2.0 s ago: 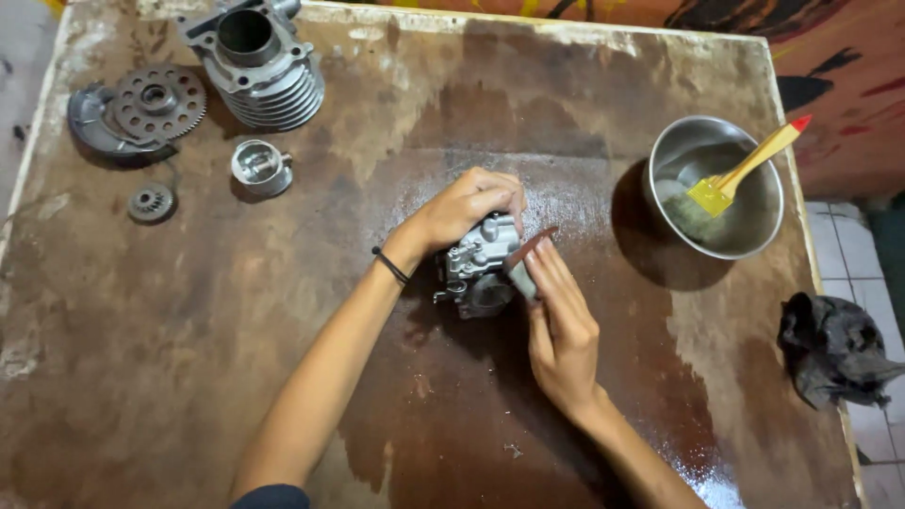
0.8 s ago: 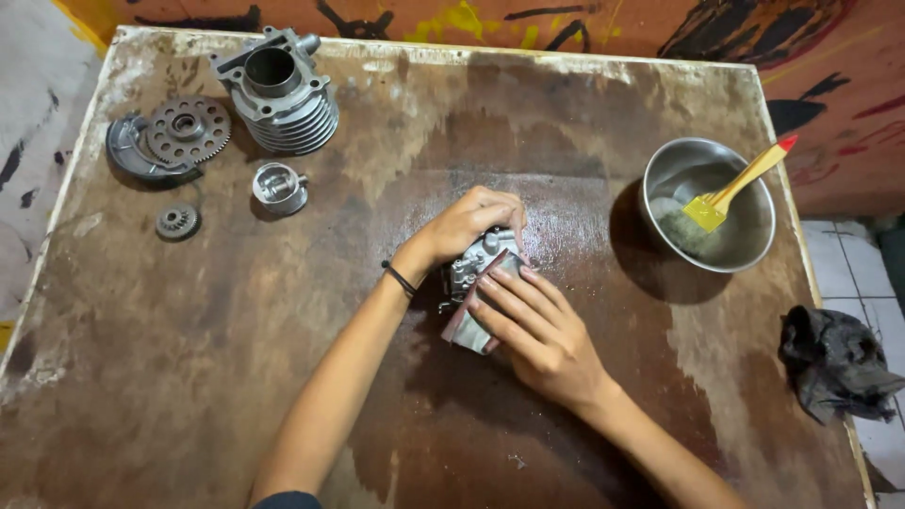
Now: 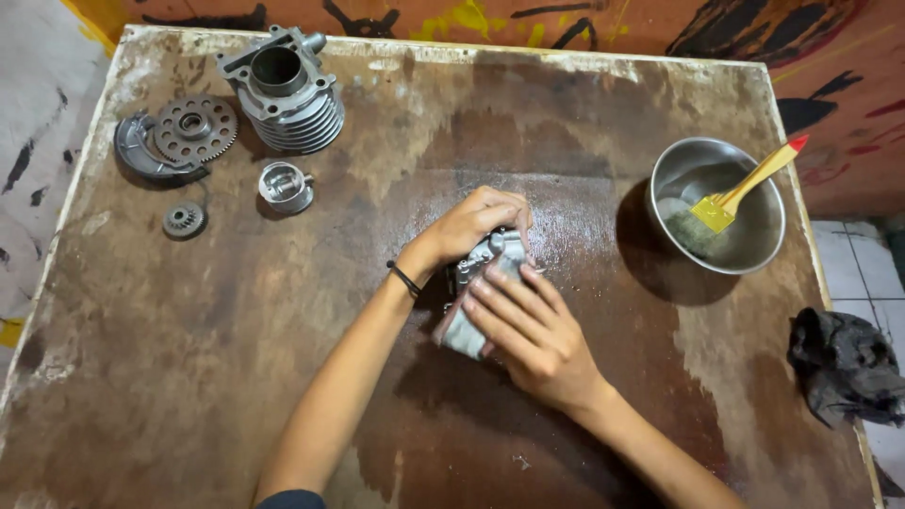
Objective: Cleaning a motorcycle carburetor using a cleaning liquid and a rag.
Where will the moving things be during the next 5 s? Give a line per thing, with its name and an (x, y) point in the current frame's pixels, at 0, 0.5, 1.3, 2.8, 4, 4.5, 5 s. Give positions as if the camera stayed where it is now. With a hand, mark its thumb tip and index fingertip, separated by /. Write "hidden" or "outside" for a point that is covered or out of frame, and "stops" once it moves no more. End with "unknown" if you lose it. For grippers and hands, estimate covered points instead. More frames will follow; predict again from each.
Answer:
silver metal carburetor: (488, 260) (495, 260) (484, 278) (481, 280) (492, 277) stops
folded grey and reddish sandpaper: (471, 320) (453, 323) (509, 254) (507, 271) (532, 304) stops
right hand: (499, 316)/(479, 289) (476, 330)/(457, 305) (531, 281)/(509, 255) (519, 290)/(487, 264) (555, 318)/(513, 288) stops

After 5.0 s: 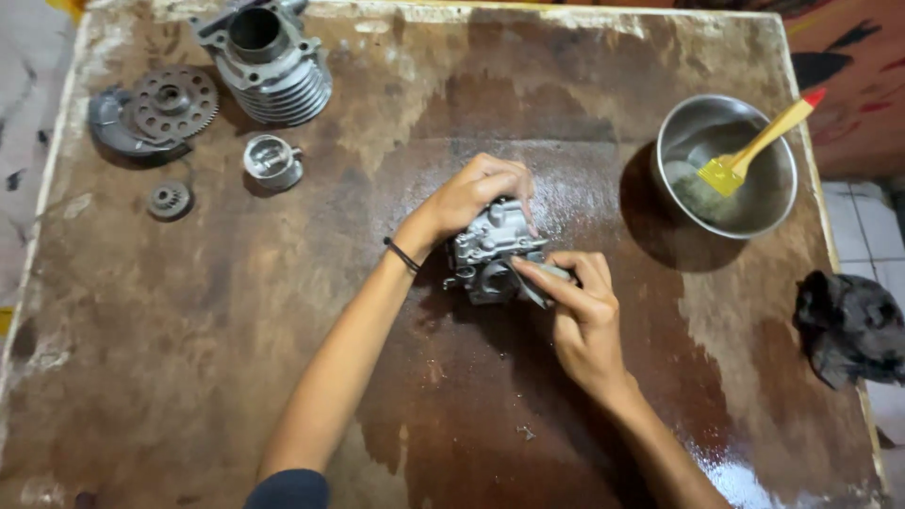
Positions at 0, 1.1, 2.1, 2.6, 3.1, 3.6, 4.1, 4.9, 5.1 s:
folded grey and reddish sandpaper: (540, 281) (547, 276) (530, 305) (535, 287) (520, 278) (519, 280) (547, 288) (534, 303) (542, 293)
right hand: (565, 300)/(522, 261) (568, 293)/(524, 257) (529, 306)/(533, 267) (551, 307)/(531, 267) (546, 288)/(520, 258) (543, 294)/(521, 255) (552, 289)/(530, 259) (550, 311)/(526, 279) (562, 307)/(536, 268)

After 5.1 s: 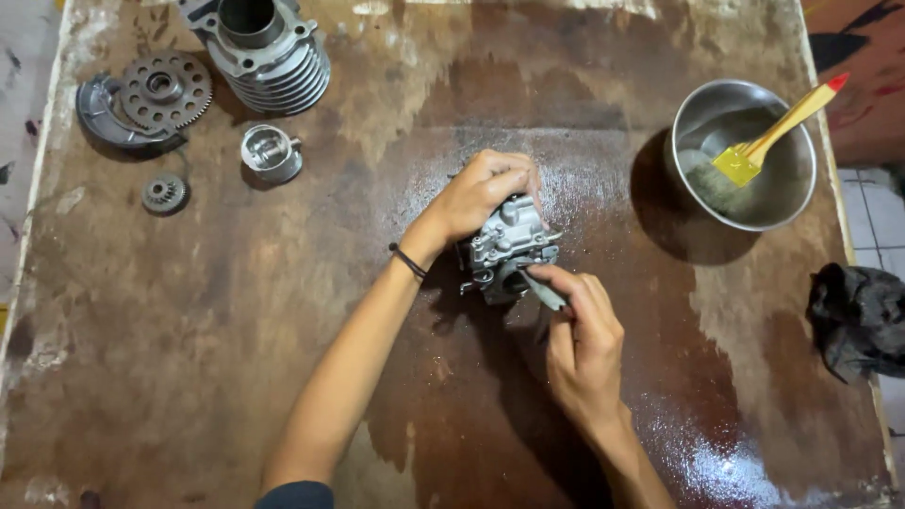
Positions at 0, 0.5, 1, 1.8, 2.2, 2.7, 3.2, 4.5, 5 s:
silver metal carburetor: (508, 246) (504, 244) (507, 242) (502, 245) (502, 244) (501, 245) (509, 225) (531, 243) (528, 239)
folded grey and reddish sandpaper: (543, 293) (529, 291) (539, 287) (532, 283) (537, 279) (521, 290) (525, 294) (571, 275) (569, 270)
left hand: (522, 178)/(524, 199) (521, 178)/(522, 199) (523, 177)/(524, 198) (520, 179)/(522, 199) (520, 178)/(523, 198) (520, 178)/(524, 200) (534, 155)/(515, 184) (593, 198)/(579, 178) (589, 196)/(578, 167)
right hand: (564, 307)/(537, 268) (549, 311)/(521, 271) (554, 305)/(532, 260) (561, 296)/(523, 263) (564, 292)/(526, 259) (547, 311)/(513, 267) (556, 311)/(527, 265) (584, 289)/(584, 240) (585, 300)/(578, 247)

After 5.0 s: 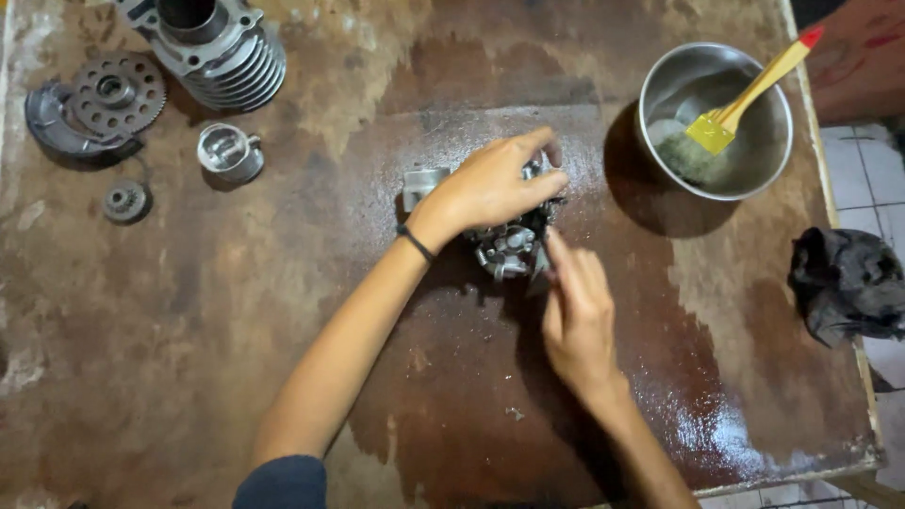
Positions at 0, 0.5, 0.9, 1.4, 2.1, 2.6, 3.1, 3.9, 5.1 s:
folded grey and reddish sandpaper: (543, 263) (548, 273) (601, 259) (550, 257) (564, 249) (576, 238) (559, 257) (556, 252) (536, 266)
left hand: (561, 186)/(552, 156) (561, 187)/(548, 164) (560, 190)/(546, 159) (567, 188)/(555, 174) (561, 189)/(549, 172) (559, 188)/(550, 175) (558, 188)/(552, 183) (560, 190)/(552, 178) (564, 187)/(540, 174)
right hand: (562, 292)/(550, 239) (567, 268)/(556, 224) (585, 257)/(603, 223) (568, 269)/(559, 224) (573, 273)/(554, 228) (591, 262)/(560, 220) (583, 276)/(553, 235) (568, 281)/(554, 231) (554, 299)/(528, 245)

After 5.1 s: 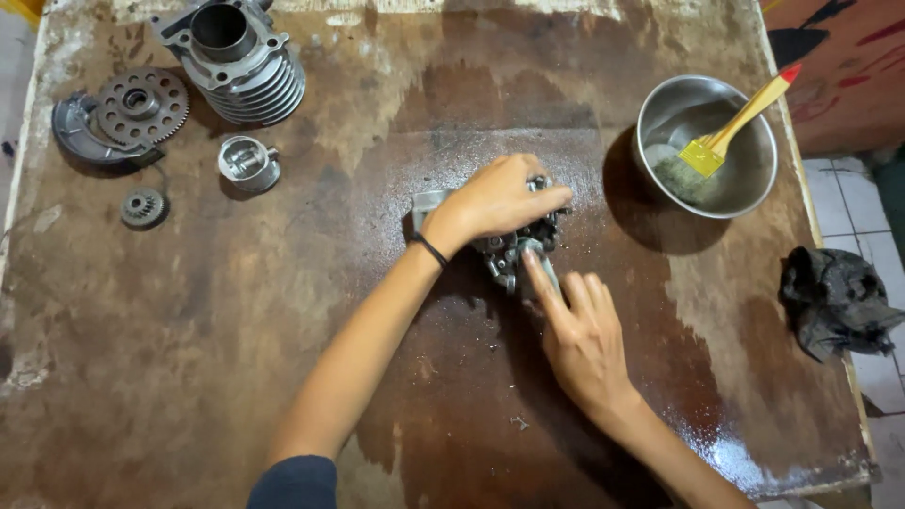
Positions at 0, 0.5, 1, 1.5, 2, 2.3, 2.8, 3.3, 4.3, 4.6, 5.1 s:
silver metal carburetor: (512, 239) (507, 219) (509, 219) (510, 220) (510, 221) (512, 219) (507, 219) (506, 216) (506, 219) (509, 219) (510, 213)
folded grey and reddish sandpaper: (540, 269) (542, 246) (533, 249) (531, 252) (533, 248) (534, 239) (527, 250) (527, 234) (518, 249) (509, 256) (513, 230)
right hand: (557, 301)/(534, 247) (562, 288)/(529, 224) (556, 288)/(521, 233) (552, 293)/(520, 234) (548, 281)/(517, 221) (544, 277)/(514, 215) (536, 282)/(511, 221) (537, 273)/(511, 212) (534, 279)/(506, 219) (529, 284)/(496, 228) (523, 264)/(492, 212)

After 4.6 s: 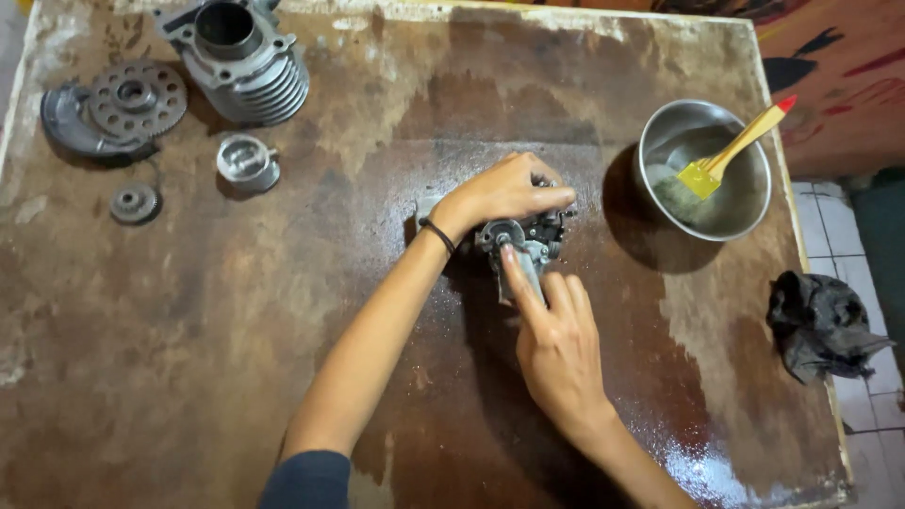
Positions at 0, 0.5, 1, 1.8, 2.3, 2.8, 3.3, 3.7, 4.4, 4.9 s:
folded grey and reddish sandpaper: (520, 271) (525, 246) (524, 248) (526, 257) (527, 243) (529, 262) (542, 245) (539, 254) (518, 259) (507, 263)
right hand: (538, 300)/(509, 244) (532, 280)/(506, 227) (535, 280)/(501, 225) (537, 285)/(502, 235) (537, 278)/(501, 226) (542, 282)/(510, 231) (551, 277)/(519, 226) (546, 283)/(516, 230) (530, 284)/(503, 228) (529, 293)/(507, 234)

